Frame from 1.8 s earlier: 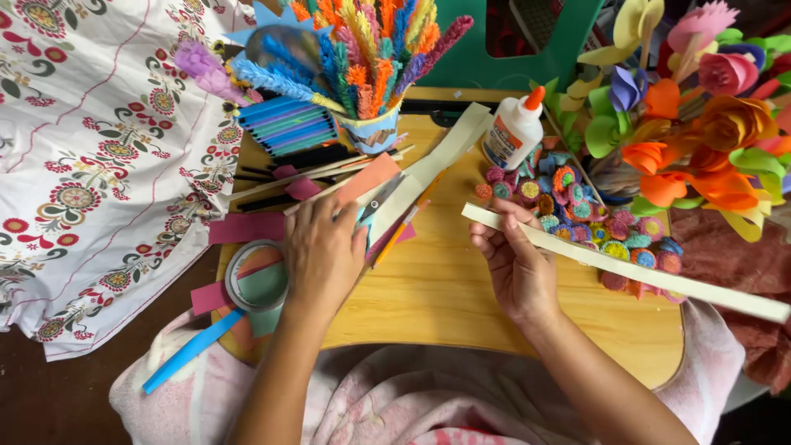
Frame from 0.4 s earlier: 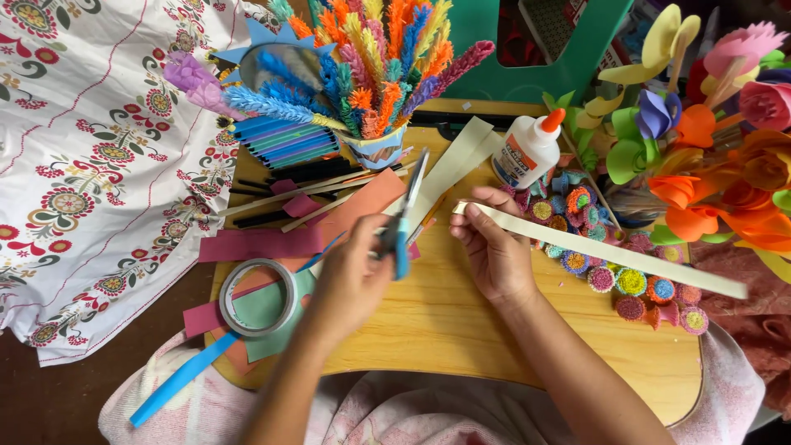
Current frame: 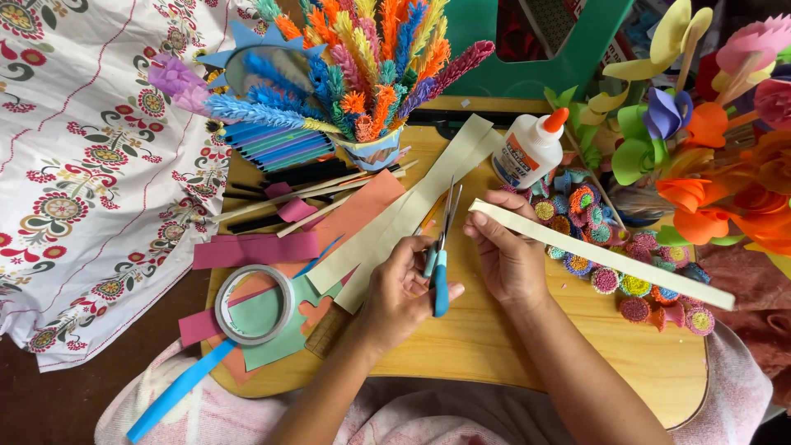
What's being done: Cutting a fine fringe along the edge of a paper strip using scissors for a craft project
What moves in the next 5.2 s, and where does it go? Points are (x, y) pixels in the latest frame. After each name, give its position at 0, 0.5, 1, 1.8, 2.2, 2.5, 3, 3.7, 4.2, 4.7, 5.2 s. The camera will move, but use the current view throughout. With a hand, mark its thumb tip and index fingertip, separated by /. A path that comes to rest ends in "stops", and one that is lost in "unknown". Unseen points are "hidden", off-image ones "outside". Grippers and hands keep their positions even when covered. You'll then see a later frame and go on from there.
blue-handled scissors: (441, 245) (459, 257) (458, 257) (415, 264) (425, 267) (419, 265) (463, 273) (466, 281) stops
folded cream paper strip: (601, 255) (619, 264) (610, 258) (608, 297) (587, 294) (597, 293) (638, 284) (634, 282) (629, 280) (639, 293) (639, 297)
left hand: (460, 287)/(441, 244) (454, 303)/(454, 265) (455, 302)/(451, 265) (462, 287)/(440, 247) (465, 295)/(448, 258) (460, 290)/(444, 255) (484, 318)/(456, 287) (475, 323)/(457, 298) (477, 325)/(456, 307) stops
right hand: (479, 213)/(487, 196) (490, 213)/(498, 201) (486, 224)/(497, 210) (473, 283)/(475, 276) (474, 291)/(478, 273) (470, 286)/(473, 269) (498, 233)/(506, 224) (492, 244)/(507, 230) (491, 247)/(502, 228) (490, 246)/(504, 237) (491, 249)/(508, 241)

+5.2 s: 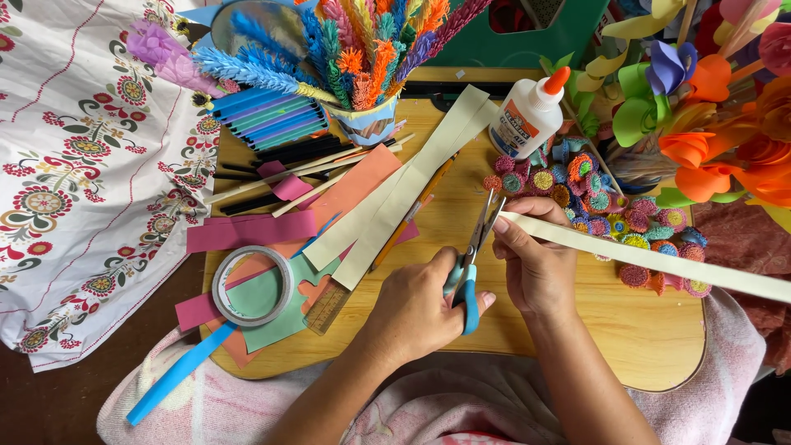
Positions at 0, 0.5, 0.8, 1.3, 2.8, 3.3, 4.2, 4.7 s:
left hand: (483, 296)/(463, 281) (481, 298)/(466, 289) (482, 298)/(464, 289) (482, 299)/(467, 291) (492, 306)/(466, 300) (488, 301)/(463, 292) stops

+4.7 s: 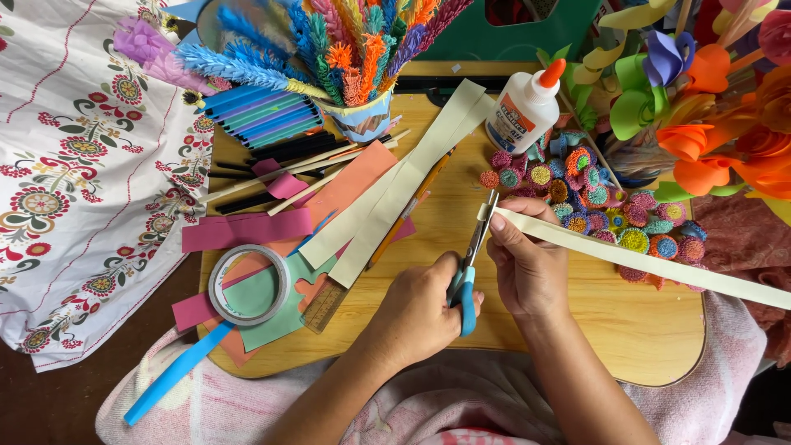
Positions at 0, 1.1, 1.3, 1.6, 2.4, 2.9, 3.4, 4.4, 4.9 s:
folded cream paper strip: (637, 260) (634, 261) (627, 258) (634, 260) (617, 252) (614, 251) (636, 264) (622, 256) (626, 260)

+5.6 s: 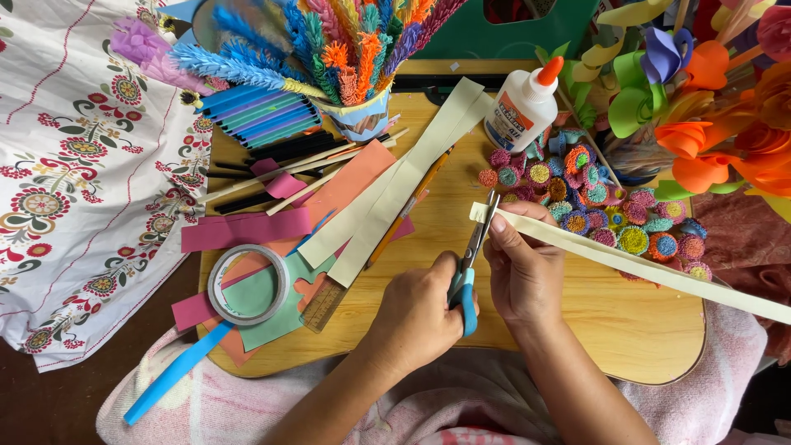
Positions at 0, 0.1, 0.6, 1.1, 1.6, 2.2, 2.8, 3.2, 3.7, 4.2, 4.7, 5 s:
blue-handled scissors: (468, 261) (467, 261) (466, 261) (466, 264) (466, 261) (453, 266) (501, 265) stops
folded cream paper strip: (633, 265) (630, 264) (624, 258) (619, 256) (617, 255) (674, 245) (671, 261) (671, 262) (669, 257) stops
left hand: (470, 293)/(451, 289) (466, 293)/(451, 288) (461, 302)/(449, 288) (459, 302)/(447, 288) (482, 306)/(448, 275) (478, 310)/(454, 284) (517, 311)/(500, 278) (516, 316)/(503, 271) (518, 314)/(510, 271) (516, 313)/(508, 289) (516, 317)/(502, 297) (504, 309)/(499, 289)
right hand: (496, 220)/(507, 213) (494, 221)/(506, 216) (492, 224)/(504, 216) (496, 228)/(508, 220) (501, 228)/(514, 217) (533, 209)/(544, 192) (528, 227)/(540, 213) (533, 227)/(547, 213) (533, 231)/(546, 216) (533, 229)/(543, 215) stops

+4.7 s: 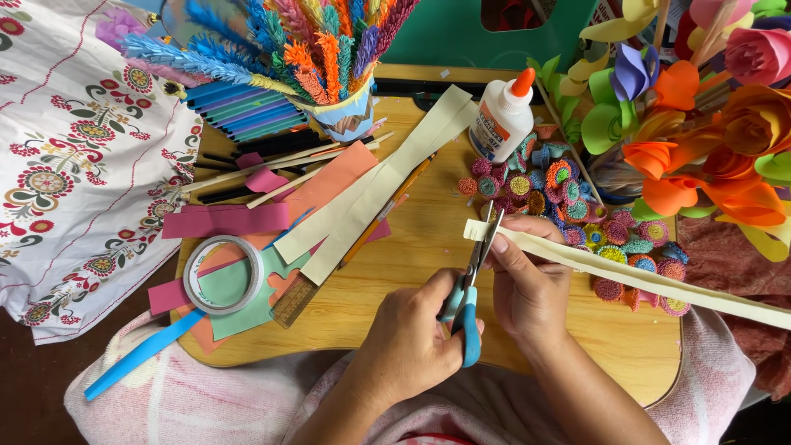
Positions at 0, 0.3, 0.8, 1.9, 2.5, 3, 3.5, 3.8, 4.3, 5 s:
folded cream paper strip: (628, 274) (629, 277) (629, 277) (627, 275) (627, 274) (628, 272) (629, 273) (628, 276) (642, 306) (642, 297)
left hand: (475, 327)/(463, 306) (466, 318)/(462, 298) (472, 318)/(461, 304) (469, 320)/(457, 304) (476, 328)/(460, 311) (474, 325)/(457, 309) (472, 325)/(453, 313) (475, 331)/(458, 308) (459, 340)/(465, 289) (466, 336)/(476, 290)
right hand: (496, 241)/(510, 228) (497, 238)/(510, 224) (495, 237)/(507, 222) (495, 236)/(506, 224) (495, 239)/(507, 226) (494, 239)/(505, 226) (493, 238)/(505, 225) (493, 240)/(507, 226) (525, 240)/(540, 233) (521, 248)/(539, 237)

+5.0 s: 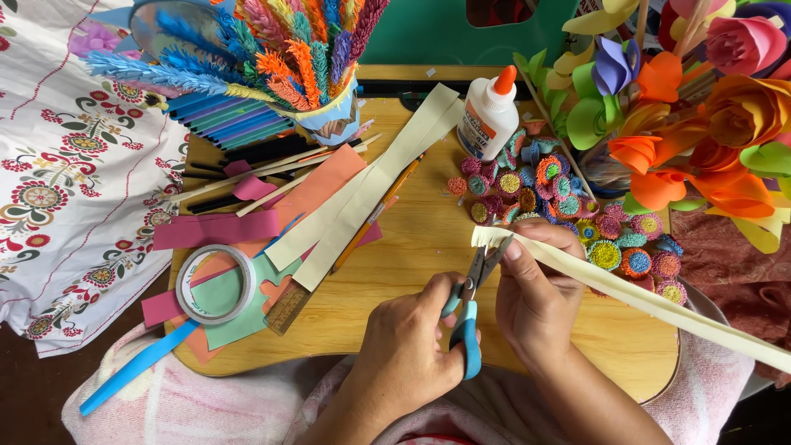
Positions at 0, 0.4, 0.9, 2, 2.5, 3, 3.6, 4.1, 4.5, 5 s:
blue-handled scissors: (470, 292) (475, 284) (476, 274) (468, 275) stops
folded cream paper strip: (633, 295) (633, 288) (630, 280) (625, 274) stops
left hand: (459, 339)/(468, 292) (479, 337)/(473, 297) (481, 323)/(468, 298) (464, 323)/(460, 297) (468, 324)/(457, 302) (471, 326)/(455, 308) (458, 324)/(449, 309) stops
right hand: (511, 248)/(528, 236) (508, 239)/(520, 226) (505, 235)/(516, 224) (495, 238)/(506, 226) (494, 236)/(505, 225) (494, 238)/(502, 227) stops

